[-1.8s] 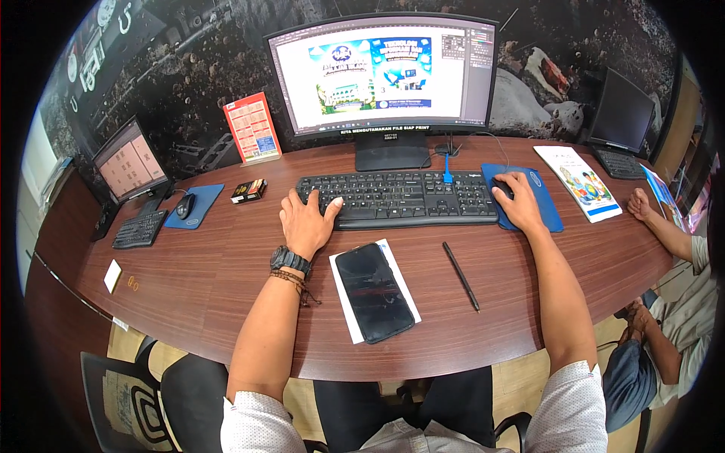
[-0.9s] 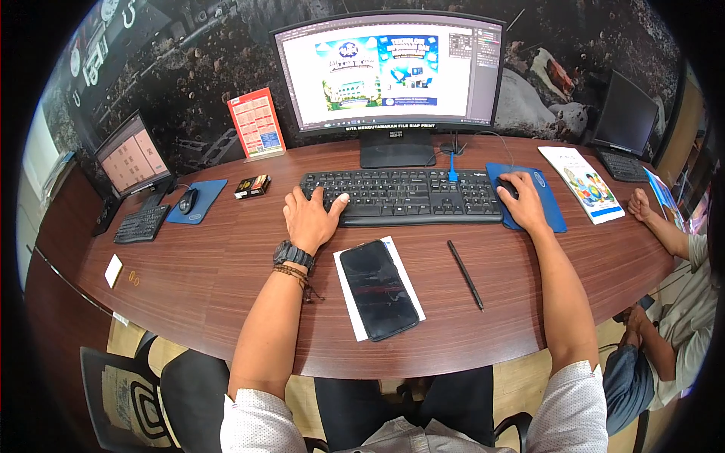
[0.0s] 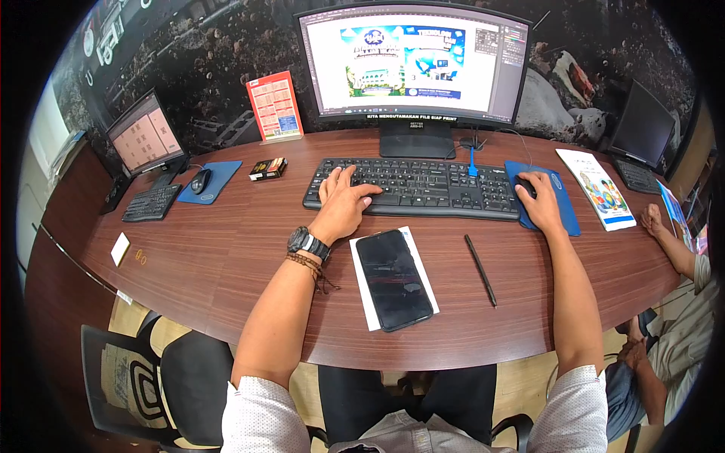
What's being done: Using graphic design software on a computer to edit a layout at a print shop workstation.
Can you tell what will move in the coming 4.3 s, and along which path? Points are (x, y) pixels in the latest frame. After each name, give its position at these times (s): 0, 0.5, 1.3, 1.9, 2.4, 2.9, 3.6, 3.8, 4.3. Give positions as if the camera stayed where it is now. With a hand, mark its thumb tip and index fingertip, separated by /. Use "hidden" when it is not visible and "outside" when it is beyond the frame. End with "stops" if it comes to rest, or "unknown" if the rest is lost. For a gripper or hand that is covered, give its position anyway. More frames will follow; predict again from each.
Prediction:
left hand: (368, 202)/(377, 190) (328, 188)/(334, 169) (327, 191)/(335, 172) (330, 193)/(335, 171) (357, 195)/(329, 166) (361, 198)/(331, 168) stops

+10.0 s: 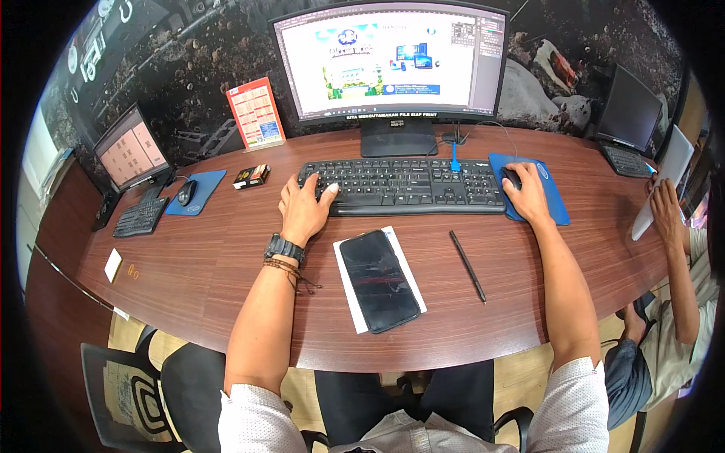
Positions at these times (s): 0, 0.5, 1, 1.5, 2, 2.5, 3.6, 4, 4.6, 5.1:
left hand: (334, 189)/(313, 176) (321, 190)/(312, 175) (312, 196)/(313, 175) (336, 194)/(309, 170) (344, 199)/(308, 173) unknown

